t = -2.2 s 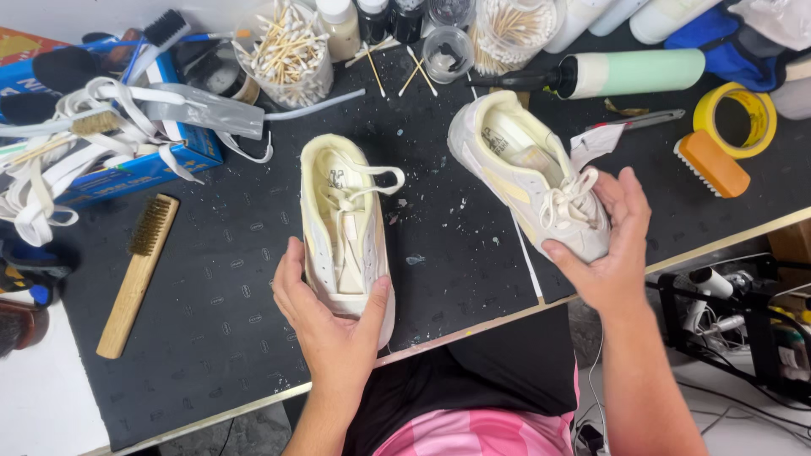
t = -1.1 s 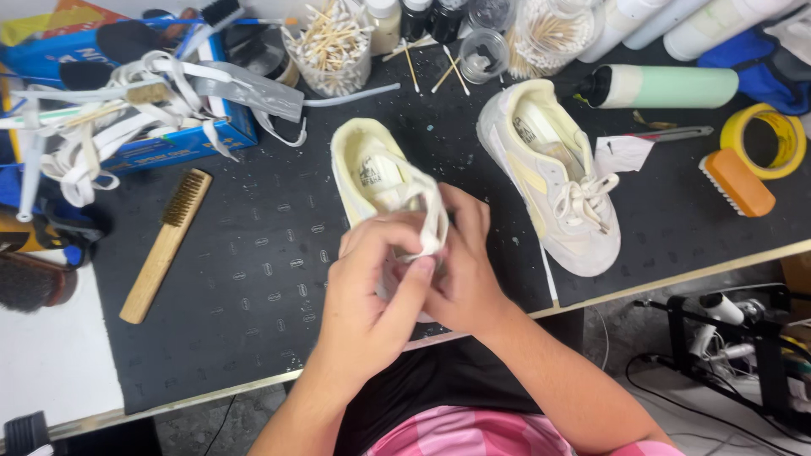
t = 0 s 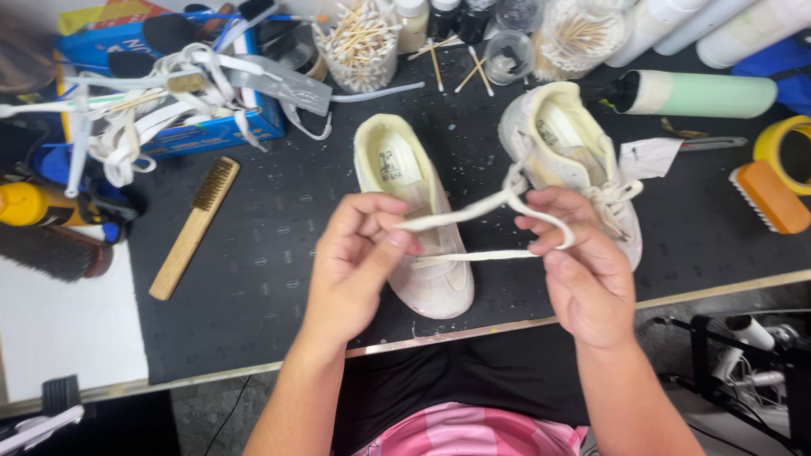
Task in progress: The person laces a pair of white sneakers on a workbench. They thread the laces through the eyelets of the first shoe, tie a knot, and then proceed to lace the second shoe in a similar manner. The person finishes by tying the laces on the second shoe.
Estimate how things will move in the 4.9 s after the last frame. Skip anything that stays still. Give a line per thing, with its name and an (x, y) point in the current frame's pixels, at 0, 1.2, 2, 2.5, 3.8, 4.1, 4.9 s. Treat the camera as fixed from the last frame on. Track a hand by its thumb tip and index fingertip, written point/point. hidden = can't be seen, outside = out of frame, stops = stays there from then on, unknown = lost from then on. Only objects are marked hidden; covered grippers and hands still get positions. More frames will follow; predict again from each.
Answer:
white sneaker with yellow stripe (being laced): (413, 215) (413, 215) (413, 215) (413, 215) (393, 207) (386, 208) (386, 208)
white flat shoelace: (475, 228) (368, 259) (389, 249) (396, 248) (393, 238) (382, 247) (393, 256)
left hand: (404, 232)/(402, 209) (284, 256)/(293, 243) (385, 260)/(375, 263) (393, 262)/(380, 266) (401, 232)/(391, 221) (380, 189)/(381, 188) (406, 210)/(393, 210)
right hand: (553, 258)/(539, 249) (491, 243)/(483, 224) (442, 244)/(444, 234) (446, 251)/(426, 224) (418, 239)/(425, 225) (412, 199)/(411, 195) (414, 210)/(409, 199)

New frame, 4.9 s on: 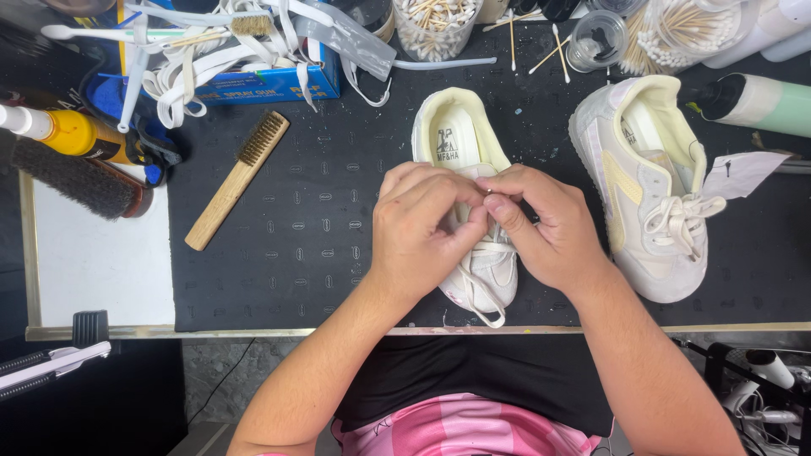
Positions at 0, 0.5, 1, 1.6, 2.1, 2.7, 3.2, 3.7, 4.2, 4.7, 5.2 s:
white flat shoelace: (479, 256) (478, 228) (470, 226) (482, 207) (474, 212) (477, 206) (482, 185) (490, 173) (507, 202) (483, 220) (481, 222)
left hand: (485, 203)/(473, 202) (435, 105)/(410, 74) outside (466, 274)/(459, 246) (457, 255)/(455, 246) (461, 241)/(447, 215) (467, 150)/(455, 151) (482, 163)/(486, 142) (497, 215)/(502, 190) (306, 202)/(304, 194) (318, 163)/(319, 143)
right hand: (490, 204)/(486, 190) (472, 250)/(465, 199) (491, 232)/(496, 223) (481, 221)/(492, 192) (473, 183)/(487, 167) (486, 172)/(503, 157) (494, 172)/(512, 163) (473, 199)/(484, 171) (544, 185)/(543, 175) outside/(805, 178) (743, 207)/(721, 201)

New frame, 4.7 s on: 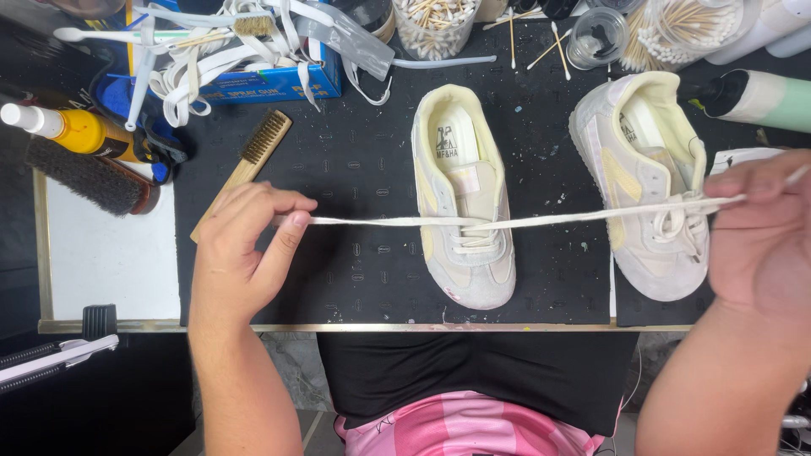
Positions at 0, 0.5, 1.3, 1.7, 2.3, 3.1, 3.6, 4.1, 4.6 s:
white flat shoelace: (479, 225) (476, 227) (476, 238) (464, 238) (463, 249) (457, 242) (452, 229) (444, 240) (450, 243)
left hand: (307, 211)/(306, 204) (317, 173)/(317, 154) (434, 230)/(463, 195) (442, 224)/(446, 211) (443, 252)/(435, 233) (386, 233)/(378, 230) (84, 318)/(109, 310) (439, 245)/(425, 225) (442, 240)/(434, 227)
right hand: outside/(800, 178) (737, 207)/(715, 202) (488, 212)/(499, 200) (475, 226)/(467, 226) (464, 235)/(465, 227) (471, 230)/(476, 223) (605, 191)/(578, 170) (462, 234)/(458, 214) (462, 236)/(461, 224)

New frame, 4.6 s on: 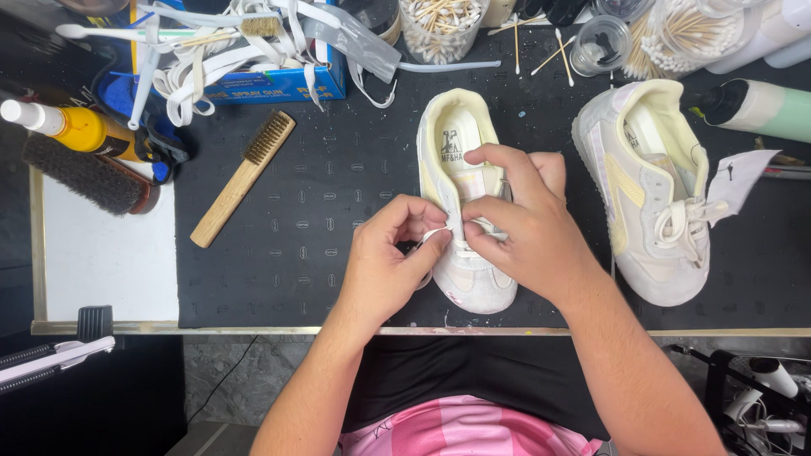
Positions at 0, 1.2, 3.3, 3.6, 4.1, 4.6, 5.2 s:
white flat shoelace: (456, 239) (498, 240) hidden (506, 224) (489, 225) (489, 229) (505, 247)
left hand: (447, 236)/(440, 222) (480, 231)/(482, 215) (485, 221)/(492, 207) (489, 227)/(488, 211) (446, 255)/(438, 227) (469, 300)/(474, 287) (499, 245)/(508, 222)
right hand: (468, 233)/(467, 220) (542, 205)/(540, 190) unknown

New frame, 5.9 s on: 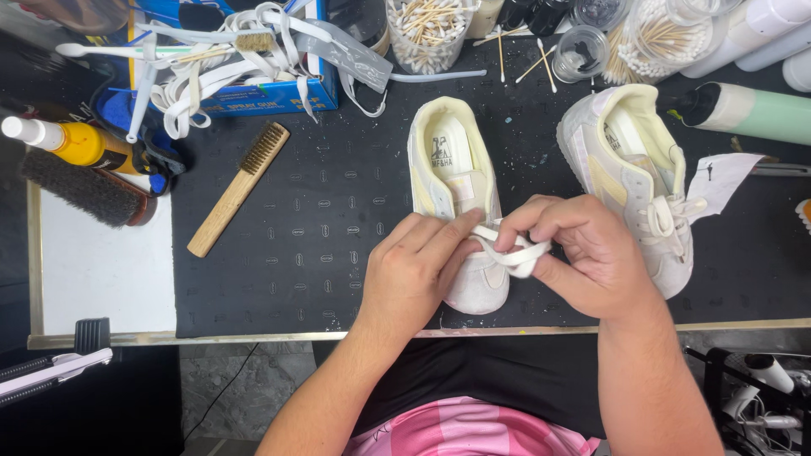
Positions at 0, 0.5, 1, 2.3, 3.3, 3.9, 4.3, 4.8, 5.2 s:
white flat shoelace: (501, 248) (491, 249) (477, 233) (476, 235) (475, 230) (482, 235) (481, 233) (476, 236) (478, 239)
left hand: (479, 248)/(477, 212) (467, 233)/(452, 216) (348, 242)/(320, 246) (449, 246)/(442, 235) (492, 186)/(459, 158) (438, 264)/(432, 254) (447, 242)/(460, 238) (449, 242)/(463, 232) (470, 236)/(461, 218)
right hand: (528, 254)/(535, 230) (546, 264)/(512, 253) (605, 240)/(574, 225) (506, 247)/(505, 229) (503, 221)/(507, 215) (534, 255)/(535, 243) (552, 235)/(536, 228) (493, 226)/(494, 212) (488, 237)/(479, 219)

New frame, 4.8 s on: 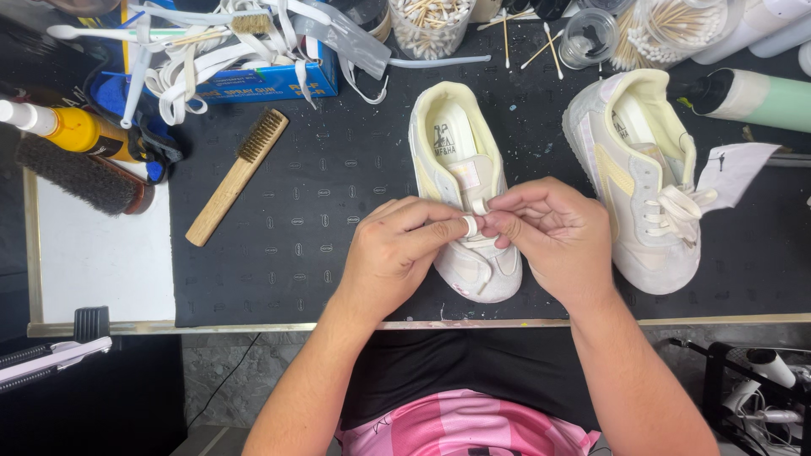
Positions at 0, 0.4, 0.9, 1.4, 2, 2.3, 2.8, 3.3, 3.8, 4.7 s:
left hand: (450, 237)/(464, 227) (472, 231)/(462, 213) (475, 235)/(468, 223) (486, 239)/(476, 231) (476, 230)/(470, 210) (480, 244)/(473, 198) (423, 246)/(435, 239) (459, 251)/(476, 233) (475, 224)/(466, 203) (470, 229)/(471, 203)
right hand: (496, 220)/(497, 205) (490, 231)/(481, 213) (493, 225)/(489, 210) (492, 223)/(490, 209) (501, 231)/(497, 211) (526, 234)/(520, 214) (614, 259)/(591, 257) (495, 226)/(495, 211) (486, 231)/(481, 207) (481, 241)/(478, 227)

